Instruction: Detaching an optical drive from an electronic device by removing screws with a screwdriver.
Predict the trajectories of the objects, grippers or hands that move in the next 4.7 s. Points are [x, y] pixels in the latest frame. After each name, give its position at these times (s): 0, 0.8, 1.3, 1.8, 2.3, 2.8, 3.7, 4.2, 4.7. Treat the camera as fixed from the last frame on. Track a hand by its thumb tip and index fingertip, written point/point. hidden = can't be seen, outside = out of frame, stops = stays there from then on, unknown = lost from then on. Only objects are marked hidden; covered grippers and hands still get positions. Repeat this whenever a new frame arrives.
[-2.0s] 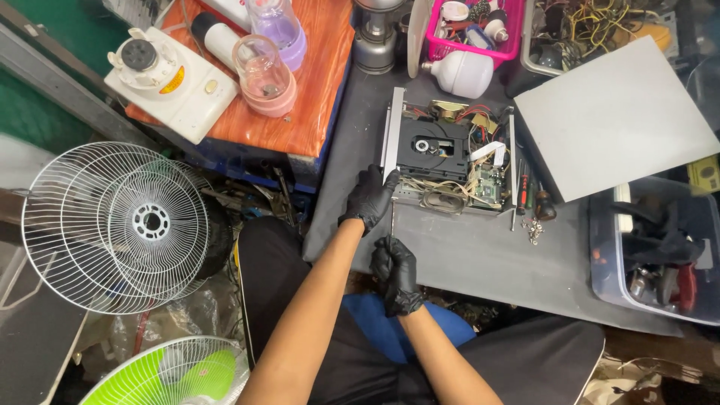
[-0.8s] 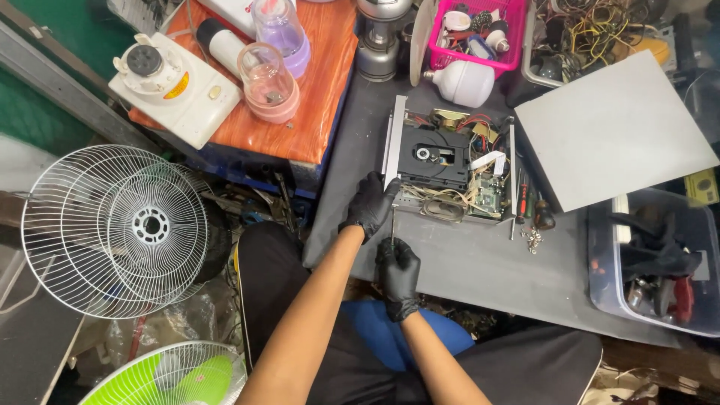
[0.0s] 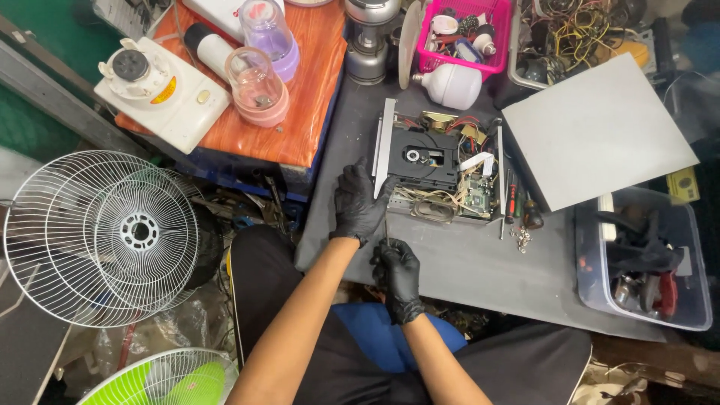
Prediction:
left hand: [391, 179]/[362, 161] [372, 198]/[386, 189] [383, 201]/[398, 186] [388, 206]/[399, 188] [386, 208]/[403, 193] [387, 208]/[403, 191] [385, 203]/[400, 188] [382, 207]/[398, 190] [374, 210]/[396, 190]

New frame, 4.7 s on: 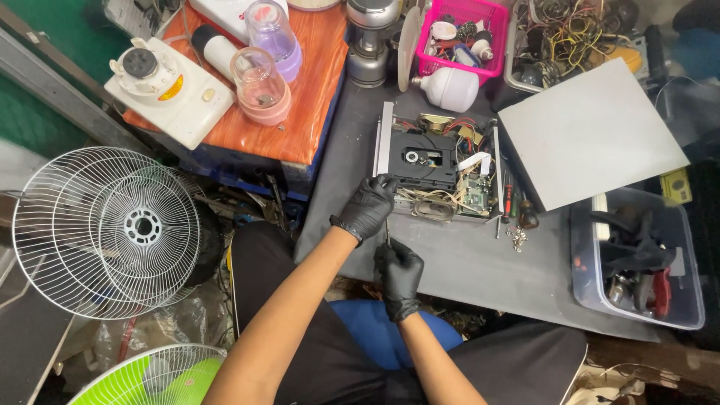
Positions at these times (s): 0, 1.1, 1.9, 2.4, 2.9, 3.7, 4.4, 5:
green-handled screwdriver: [388, 244] [386, 240] [389, 242] [389, 241] [388, 242] [388, 244] [405, 242] [428, 239]
left hand: [373, 204]/[395, 185] [379, 201]/[396, 182] [373, 206]/[397, 183] [373, 208]/[396, 185] [371, 207]/[393, 185] [373, 199]/[394, 182] [380, 210]/[394, 190] [396, 225]/[394, 219]
right hand: [384, 245]/[386, 240] [383, 242]/[384, 241] [389, 242]/[387, 241] [388, 243]/[384, 240] [388, 242]/[385, 244] [383, 241]/[386, 245] [395, 245]/[398, 246] [424, 241]/[425, 235]

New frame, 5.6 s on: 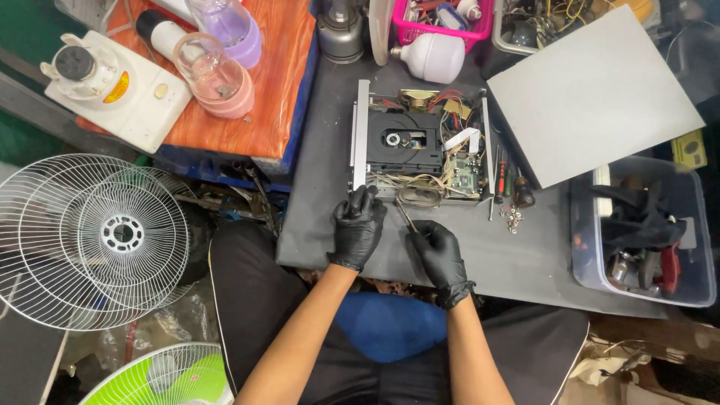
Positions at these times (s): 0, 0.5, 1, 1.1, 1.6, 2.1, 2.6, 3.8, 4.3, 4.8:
green-handled screwdriver: [413, 228] [419, 226] [452, 215] [462, 215] [521, 210] [548, 210] [583, 205] hidden [587, 190] [587, 190]
left hand: [382, 214]/[378, 211] [385, 211]/[382, 209] [423, 218]/[418, 218] [430, 219]/[429, 216] [470, 216]/[468, 215] [496, 236]/[502, 218] [493, 241]/[497, 221] [483, 247]/[495, 203] [492, 238]/[503, 211] [494, 236]/[500, 205]
right hand: [410, 231]/[409, 226] [413, 232]/[410, 226] [427, 218]/[426, 220] [435, 218]/[434, 217] [473, 220]/[472, 216] [505, 221]/[504, 225] [531, 222]/[536, 218] [507, 208]/[510, 194] [524, 230]/[527, 218] [524, 232]/[525, 213]

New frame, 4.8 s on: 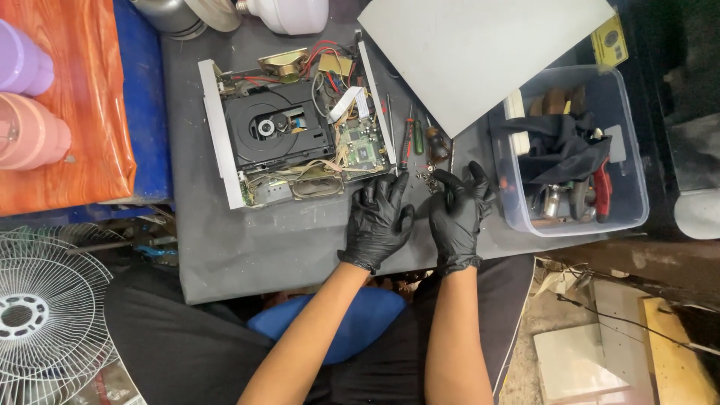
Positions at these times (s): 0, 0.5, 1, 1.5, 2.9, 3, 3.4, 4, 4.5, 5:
left hand: [409, 211]/[407, 174] [412, 216]/[415, 180] [410, 220]/[413, 186] [413, 219]/[411, 191] [392, 187]/[386, 184] [387, 186]/[383, 184] [382, 190]/[383, 184] [379, 192]/[381, 188] [367, 197]/[365, 196] [310, 217]/[309, 219]
right hand: [441, 196]/[436, 175] [430, 192]/[427, 173] [419, 169]/[420, 166] [431, 168]/[431, 177] [396, 175]/[395, 169] [393, 180]/[394, 178] [395, 182]/[394, 177] [385, 184]/[390, 182] [371, 193]/[377, 192] [310, 214]/[317, 212]

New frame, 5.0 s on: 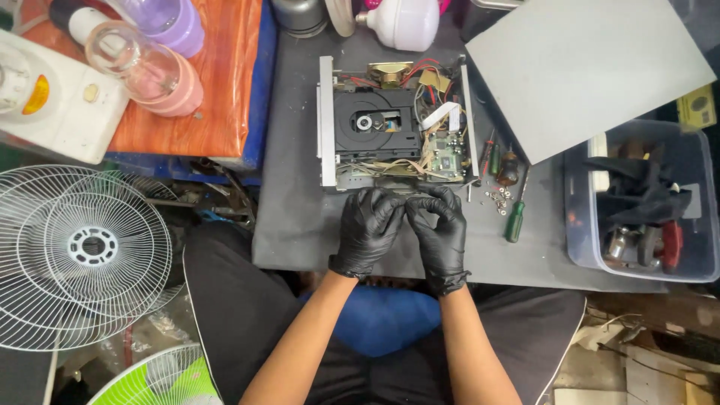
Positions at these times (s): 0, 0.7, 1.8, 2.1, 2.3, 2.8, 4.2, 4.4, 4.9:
left hand: [400, 205]/[401, 205] [325, 205]/[313, 185] [436, 223]/[447, 199] [481, 233]/[485, 223] [493, 224]/[494, 211] [500, 222]/[503, 206] [486, 217]/[493, 194] [487, 218]/[493, 196] [485, 215]/[488, 201]
right hand: [400, 202]/[407, 202] [340, 203]/[346, 201] [483, 203]/[487, 206] [522, 209]/[522, 209] [512, 206]/[515, 205] [525, 204]/[527, 193] [517, 201]/[516, 190] [525, 200]/[521, 189] [528, 198]/[524, 185]

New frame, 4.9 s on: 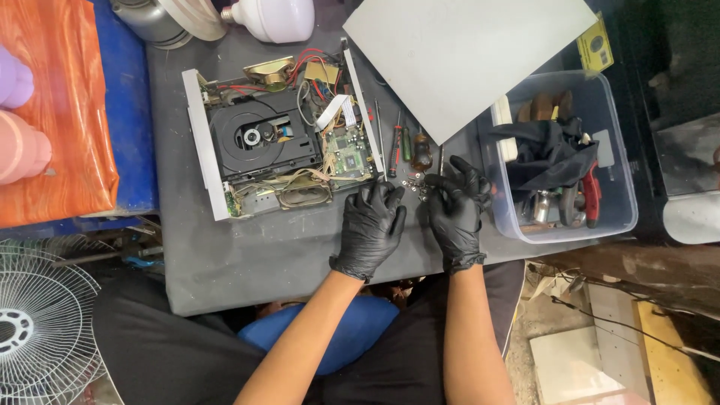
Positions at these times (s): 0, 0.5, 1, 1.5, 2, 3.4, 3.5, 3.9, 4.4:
green-handled screwdriver: [440, 178] [440, 178] [440, 178] [440, 178] [440, 178] [441, 186] [442, 185] [452, 188] [353, 226]
left hand: [400, 210]/[401, 194] [402, 206]/[401, 194] [403, 202]/[402, 191] [409, 201]/[403, 190] [409, 191]/[403, 192] [399, 195]/[395, 197] [401, 198]/[394, 198] [385, 209]/[382, 206] [329, 226]/[331, 223]
right hand: [432, 187]/[426, 174] [436, 201]/[429, 194] [433, 199]/[433, 197] [418, 196]/[420, 189] [435, 193]/[427, 189] [441, 192]/[447, 184] [442, 190]/[449, 183] [445, 197]/[442, 186] [343, 232]/[342, 234]

